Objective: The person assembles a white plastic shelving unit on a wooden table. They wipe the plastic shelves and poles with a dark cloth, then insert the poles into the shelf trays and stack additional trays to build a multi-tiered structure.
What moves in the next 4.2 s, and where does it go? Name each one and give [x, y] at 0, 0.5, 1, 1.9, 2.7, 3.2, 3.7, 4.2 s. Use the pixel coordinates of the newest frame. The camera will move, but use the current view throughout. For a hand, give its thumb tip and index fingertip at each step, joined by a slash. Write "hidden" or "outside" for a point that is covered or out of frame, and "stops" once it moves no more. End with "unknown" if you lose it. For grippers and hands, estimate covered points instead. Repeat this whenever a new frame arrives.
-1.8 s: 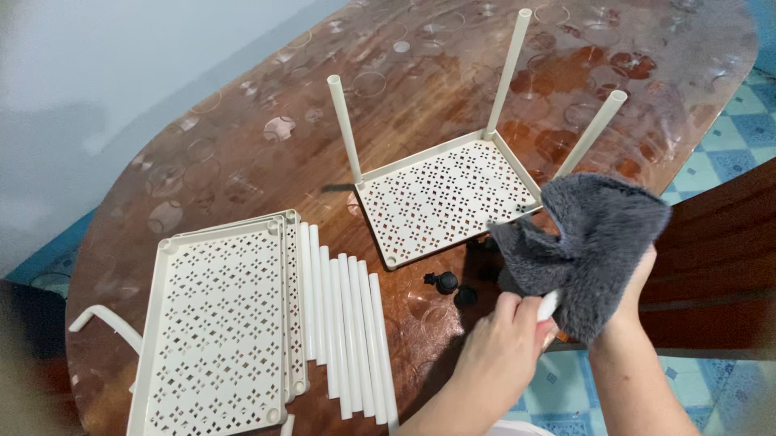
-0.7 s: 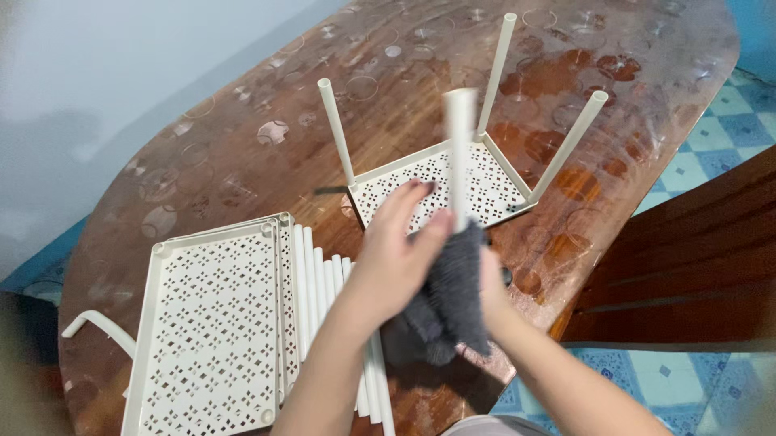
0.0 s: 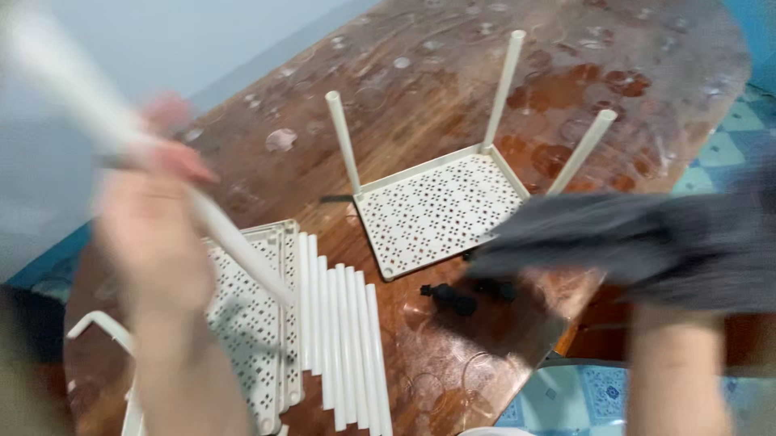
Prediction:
dark gray cloth: [643, 242] [588, 216] stops
white plastic pole: [155, 157] [372, 328] [414, 258] [365, 236] [361, 222] [370, 224] [379, 219] [377, 217]
left hand: [168, 167]/[191, 182] [367, 275]/[403, 288] [369, 273]/[403, 278] [377, 245]/[368, 239] [382, 244]/[374, 237] [384, 243]/[373, 236] [389, 232]/[390, 203] [390, 236]/[402, 199]
right hand: [538, 259]/[545, 243] [622, 222]/[653, 208] [427, 234]/[425, 239] [367, 211]/[375, 223] [364, 218]/[387, 228] [369, 218]/[387, 224] [378, 197]/[379, 210] [384, 206]/[394, 223]

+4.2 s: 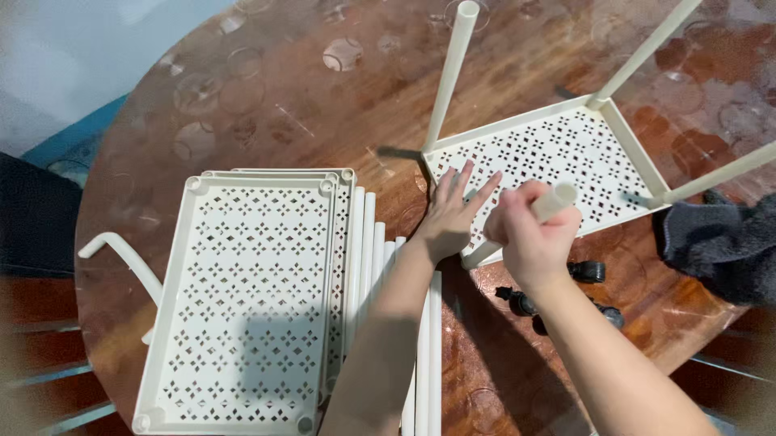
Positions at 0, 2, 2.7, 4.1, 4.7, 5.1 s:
dark gray cloth: [725, 246] hidden outside [194, 371] [398, 434] [321, 381]
white plastic pole: [519, 226] [545, 314] stops
white perforated shelf tray: [242, 303] [242, 303] [242, 303] [77, 284] [97, 287] [230, 302]
left hand: [466, 217]/[499, 175] [362, 331]/[386, 273] outside [201, 406]/[248, 372] [214, 400]/[271, 383] [269, 417]/[301, 397]

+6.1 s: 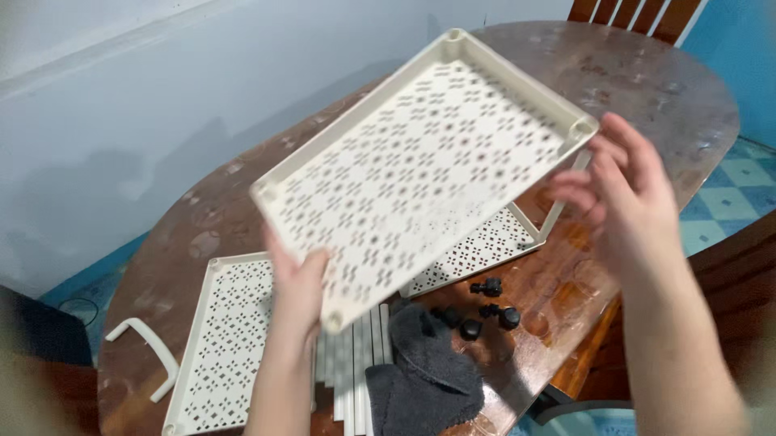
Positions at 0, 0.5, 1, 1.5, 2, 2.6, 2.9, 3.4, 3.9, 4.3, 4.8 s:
white plastic pole: [402, 248] [402, 248] [402, 248] [402, 248] [402, 248] [402, 248] [402, 248] [402, 248] [402, 248] [395, 259] [389, 260]
white perforated shelf tray: [418, 176] [462, 128] [468, 135] [461, 136] [463, 134] [463, 135] [464, 134] [465, 137] [464, 138] [462, 139] [457, 137]
left hand: [322, 250]/[277, 207] [368, 147]/[360, 131] [377, 152]/[375, 140] [372, 157]/[362, 142] [368, 157]/[365, 143] [369, 159]/[364, 142] [369, 159]/[362, 141] [371, 165]/[369, 153] [359, 188]/[362, 172] [402, 226]/[384, 197] [388, 225]/[375, 200]
right hand: [598, 153]/[601, 120] [598, 109]/[595, 108] [596, 120]/[594, 121] [596, 125]/[591, 123] [599, 119]/[588, 124] [596, 125]/[588, 124] [598, 123]/[577, 121] [600, 116]/[570, 116] [594, 121]/[580, 116] [591, 122]/[581, 118] [462, 184]/[443, 138]

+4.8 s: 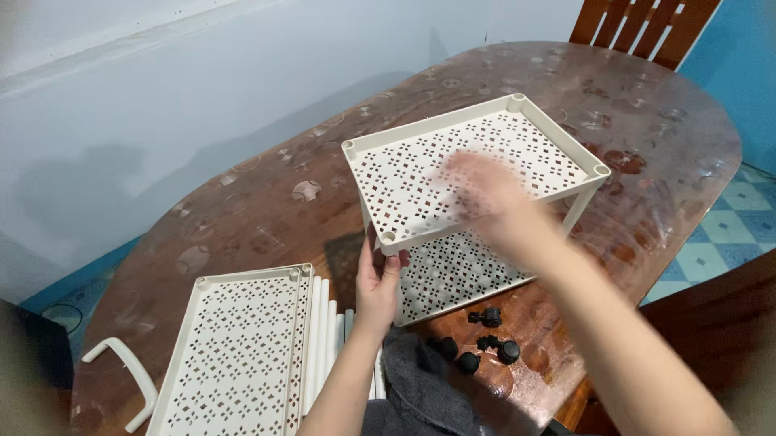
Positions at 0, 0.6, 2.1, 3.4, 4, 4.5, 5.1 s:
white plastic pole: [395, 293] [395, 286] [403, 279] stops
white perforated shelf tray: [470, 170] [474, 168] [487, 176] [477, 174] [477, 176] [473, 165] [479, 172]
left hand: [394, 255]/[380, 227] [394, 259]/[379, 239] [363, 157]/[369, 148] [375, 179]/[369, 162] [371, 180]/[367, 164] [351, 172]/[353, 154] [575, 188]/[585, 164]
right hand: [475, 218]/[458, 171] [402, 247]/[383, 235] [360, 152]/[364, 145] [362, 162]/[362, 153] [365, 167]/[365, 158] [363, 154]/[350, 112] [654, 180]/[620, 179]

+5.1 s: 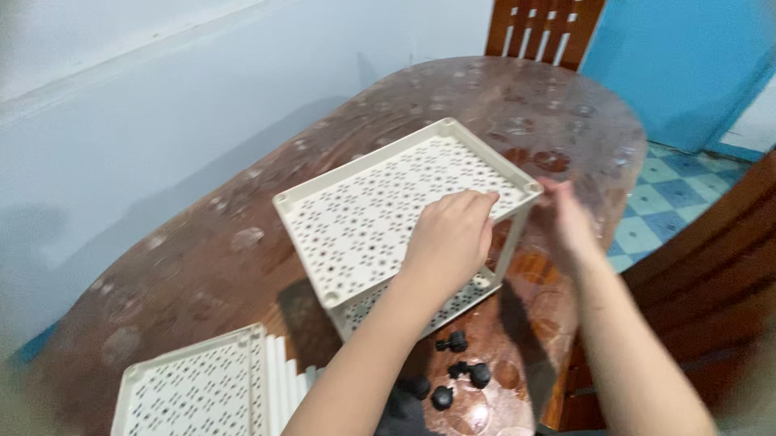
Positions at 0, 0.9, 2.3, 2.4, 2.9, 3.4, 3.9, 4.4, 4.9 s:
white plastic pole: [342, 323] [342, 323] [342, 323] [342, 323] [335, 297] [310, 203] hidden hidden hidden
white perforated tray with upright poles: [418, 303] [418, 303] [418, 303] [418, 303] [418, 290] [399, 259] [377, 280] [388, 282] [388, 282]
white perforated shelf tray: [400, 208] [379, 220] [389, 215] [389, 217] [399, 199] [395, 167] [360, 183] [361, 184] [368, 179]
left hand: [490, 225]/[495, 199] [490, 215]/[517, 192] [500, 218]/[521, 203] [501, 219]/[521, 201] [499, 221]/[517, 201] [405, 226]/[413, 228] [419, 223]/[426, 197] [438, 232]/[452, 195] [437, 234]/[448, 199]
right hand: [568, 191]/[538, 192] [526, 200]/[499, 216] [522, 182]/[507, 190] [523, 182]/[516, 181] [522, 183]/[519, 182] [508, 210]/[508, 196] [450, 218]/[431, 211] [444, 228]/[426, 226] [456, 203]/[422, 222]

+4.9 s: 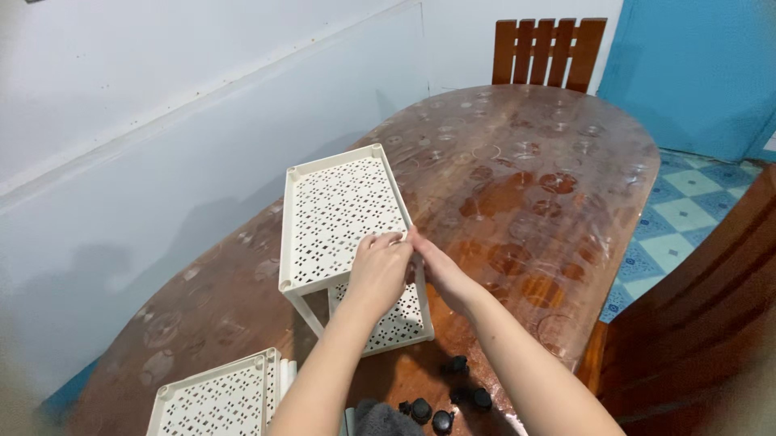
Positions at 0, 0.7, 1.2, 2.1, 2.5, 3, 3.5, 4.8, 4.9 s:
white plastic pole: hidden hidden hidden hidden [230, 271] [268, 297] [270, 291] [326, 372] [340, 362]
white perforated tray with upright poles: [378, 309] [378, 309] [378, 309] [369, 309] [321, 299] [365, 299] [361, 298] [393, 318] [397, 318]
white perforated shelf tray: [343, 216] [342, 214] [333, 223] [330, 216] [316, 221] [348, 219] [348, 217] [371, 236] [373, 234]
left hand: [401, 266]/[410, 233] [401, 279]/[408, 227] [264, 283]/[280, 275] [285, 291]/[291, 290] [355, 294]/[347, 296] [413, 233]/[412, 209] [417, 236]/[415, 215] [320, 297]/[344, 292] [312, 293]/[333, 293]
right hand: [422, 235]/[397, 253] [416, 239]/[403, 234] [311, 309]/[318, 301] [305, 289]/[295, 302] [373, 255]/[358, 273] [435, 241]/[428, 259] [431, 243]/[422, 254] [316, 323]/[330, 312] [316, 326]/[339, 312]

